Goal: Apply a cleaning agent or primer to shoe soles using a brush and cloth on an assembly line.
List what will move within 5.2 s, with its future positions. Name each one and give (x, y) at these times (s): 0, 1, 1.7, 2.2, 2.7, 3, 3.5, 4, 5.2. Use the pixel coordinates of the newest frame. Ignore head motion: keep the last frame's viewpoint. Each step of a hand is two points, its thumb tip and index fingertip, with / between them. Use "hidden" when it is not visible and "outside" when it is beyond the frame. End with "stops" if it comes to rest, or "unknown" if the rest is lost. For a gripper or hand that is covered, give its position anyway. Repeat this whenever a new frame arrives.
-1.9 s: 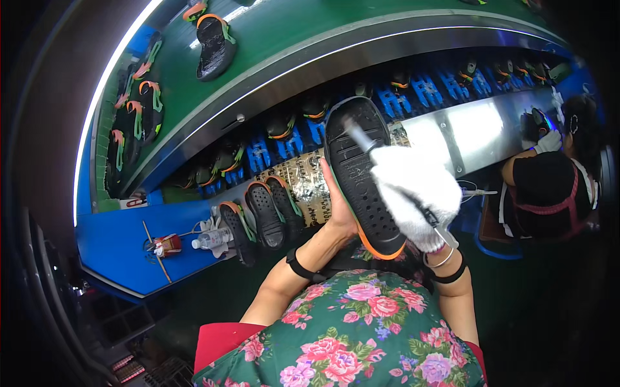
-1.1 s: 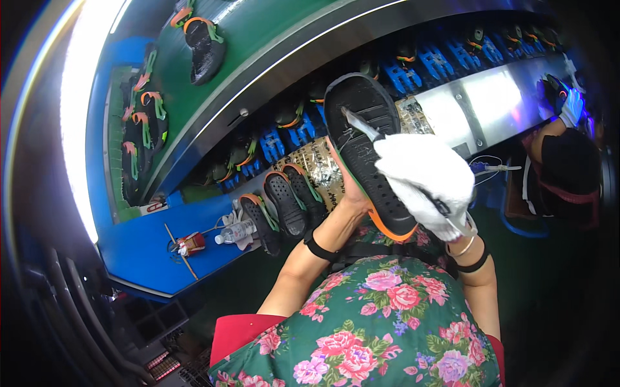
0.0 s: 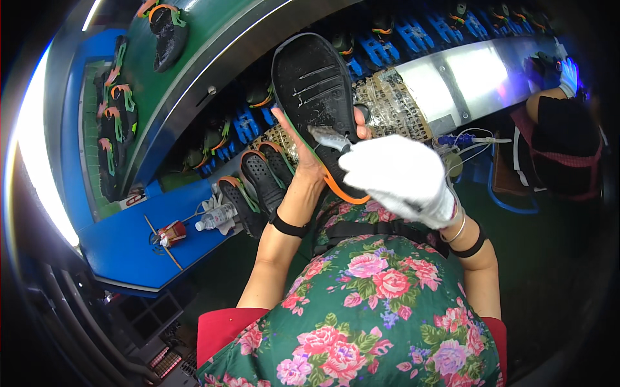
black shoe sole with orange and green trim: (320, 116) (314, 100) (316, 89) (325, 89) (332, 88) (339, 98) (381, 124) (352, 123) (351, 122)
black-handled brush with feed tube: (366, 162) (384, 168) (382, 176) (384, 178) (390, 175) (392, 173) (377, 190) (404, 149) (387, 117)
left hand: (266, 113)/(350, 99) (242, 109)/(340, 73) (237, 101)/(342, 69) (254, 89)/(347, 68) (263, 80)/(354, 65) (266, 80)/(363, 63) (338, 83)/(385, 104) (328, 93)/(377, 110) (315, 127)/(369, 111)
right hand: (364, 185)/(352, 177) (383, 189)/(378, 180) (377, 193)/(370, 184) (378, 196)/(370, 185) (387, 184)/(382, 179) (388, 188)/(384, 182) (377, 214)/(360, 210) (404, 157)/(402, 150) (385, 139)/(365, 121)

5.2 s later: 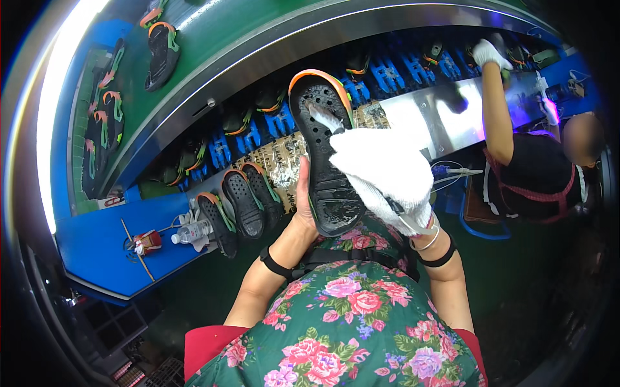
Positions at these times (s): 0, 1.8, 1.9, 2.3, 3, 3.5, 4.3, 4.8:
black shoe sole with orange and green trim: (327, 155) (305, 107) (304, 108) (301, 109) (327, 111) (347, 114) (342, 99) (340, 119)
black-handled brush with feed tube: (358, 155) (341, 172) (346, 167) (350, 169) (360, 182) (358, 191) (356, 182) (381, 111)
left hand: (294, 157)/(345, 146) (269, 117)/(345, 97) (268, 117)/(344, 97) (267, 115)/(342, 98) (285, 114)/(345, 100) (300, 116)/(349, 113) (299, 101)/(337, 99) (314, 122)/(349, 120)
right hand: (355, 174)/(337, 158) (343, 187)/(335, 175) (344, 186)/(337, 173) (347, 193)/(340, 185) (359, 204)/(351, 197) (358, 212)/(345, 205) (356, 189)/(352, 183) (373, 121)/(365, 116)

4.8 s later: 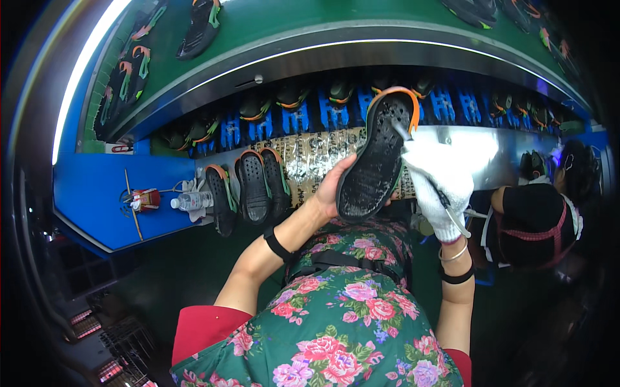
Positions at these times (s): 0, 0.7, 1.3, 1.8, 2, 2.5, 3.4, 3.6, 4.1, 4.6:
black shoe sole with orange and green trim: (378, 157) hidden hidden hidden hidden (249, 9) stops
black shoe sole with orange and green trim: hidden hidden hidden (318, 34) (283, 53) (357, 206) (381, 181) (380, 179) (373, 174) (359, 166)
black-handled brush with feed tube: (421, 163) (404, 184) (408, 188) (423, 194) (446, 196) (421, 188) (420, 160) (393, 182) (393, 190) (392, 198)
left hand: (352, 150)/(387, 158) (216, 20)/(255, 4) (343, 3)/outside (317, 36)/(313, 26) (228, 69)/(220, 60) (359, 147)/(367, 153) (336, 155)/(391, 155) (330, 158)/(396, 158) (330, 155)/(383, 150) (332, 166)/(374, 167)
right hand: (410, 171)/(404, 164) (400, 189)/(401, 177) (402, 191)/(403, 180) (422, 196)/(424, 186) (444, 198)/(448, 189) (410, 194)/(412, 178) (405, 184)/(401, 161) (394, 206)/(394, 180) unknown

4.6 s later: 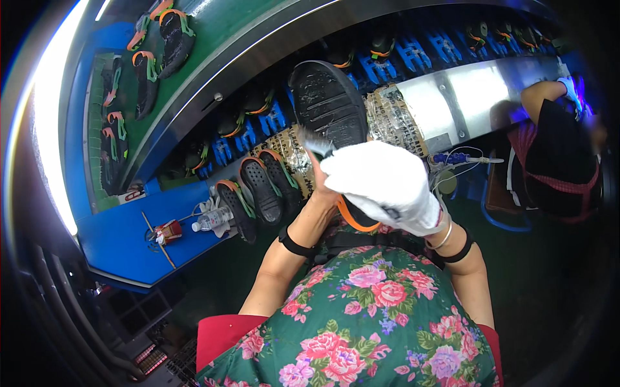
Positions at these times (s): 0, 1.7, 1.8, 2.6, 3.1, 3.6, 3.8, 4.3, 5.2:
black shoe sole with orange and green trim: (337, 142) (303, 122) (302, 122) (303, 120) (310, 112) (326, 112) (348, 119) (385, 144) (360, 146)
black-handled brush with feed tube: (351, 171) (360, 192) (359, 196) (370, 199) (369, 204) (372, 194) (378, 199) (372, 200) (402, 172)
left hand: (308, 150)/(355, 138) (246, 130)/(336, 124) (244, 130)/(334, 120) (236, 135)/(340, 121) (240, 127)/(339, 103) (252, 112)/(347, 95) (277, 98)/(368, 95) (357, 109)/(381, 125) (329, 139)/(357, 134)
right hand: (356, 189)/(337, 174) (363, 206)/(357, 199) (359, 212)/(352, 205) (371, 210)/(370, 206) (371, 219)/(368, 212) (375, 203)/(371, 197) (375, 210)/(371, 202) (376, 224)/(361, 219) (394, 180)/(386, 170)

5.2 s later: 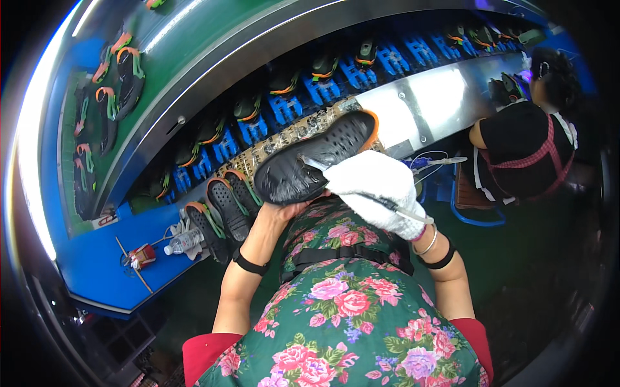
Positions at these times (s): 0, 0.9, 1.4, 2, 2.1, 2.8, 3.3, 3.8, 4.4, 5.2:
black shoe sole with orange and green trim: (315, 160) (319, 150) (308, 136) (288, 132) (287, 127) (286, 122) (297, 123) (315, 123) (309, 116) (286, 136)
black-handled brush with feed tube: (354, 182) (335, 158) (332, 166) (340, 174) (331, 183) (334, 200) (330, 221) (335, 219) (345, 197) (371, 200)
left hand: (284, 156)/(311, 149) (297, 152)/(340, 143) (278, 138)/(337, 121) (257, 134)/(318, 107) (258, 133)/(317, 106) (250, 122)/(312, 96) (253, 121)/(320, 100) (275, 116)/(332, 108) (273, 112)/(329, 102) (254, 142)/(305, 125)
right hand: (347, 191)/(337, 182) (341, 190)/(335, 151) (333, 190)/(318, 166) (337, 194)/(324, 184) (331, 204)/(313, 193) (335, 221)/(319, 211) (334, 231)/(320, 226) (337, 231)/(324, 224) (342, 204)/(337, 198) (368, 209)/(374, 205)

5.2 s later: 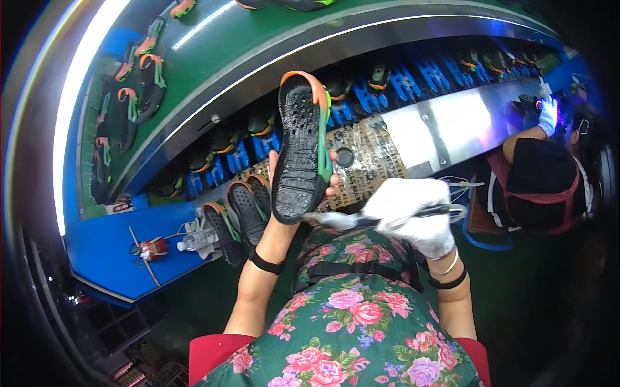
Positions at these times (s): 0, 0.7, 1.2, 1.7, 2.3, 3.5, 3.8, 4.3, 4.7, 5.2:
black shoe sole with orange and green trim: (301, 147) (182, 77) (186, 55) (169, 55) stops
black shoe sole with orange and green trim: (283, 3) (283, 3) (283, 3) outside (254, 160) (330, 174) (325, 178) (319, 172) (311, 171) (295, 169)
black-handled brush with feed tube: (380, 219) (381, 198) (382, 194) (384, 193) (430, 179) (349, 149) (323, 181) (332, 166) (329, 178) (317, 216)
left hand: (270, 149)/(322, 137) (148, 108)/(203, 62) (169, 81)/(206, 47) (322, 9)/outside (170, 136)/(183, 115) (277, 162)/(335, 148) (277, 170)/(339, 153) (274, 168)/(319, 147) (271, 168)/(318, 149) (252, 167)/(329, 166)
right hand: (375, 227)/(383, 223) (382, 204)/(380, 192) (376, 198)/(373, 187) (382, 195)/(379, 186) (429, 184)/(435, 173) (350, 166)/(336, 145) (333, 206)/(312, 180) (333, 198)/(319, 177) (331, 205)/(312, 191) (321, 233)/(303, 222)

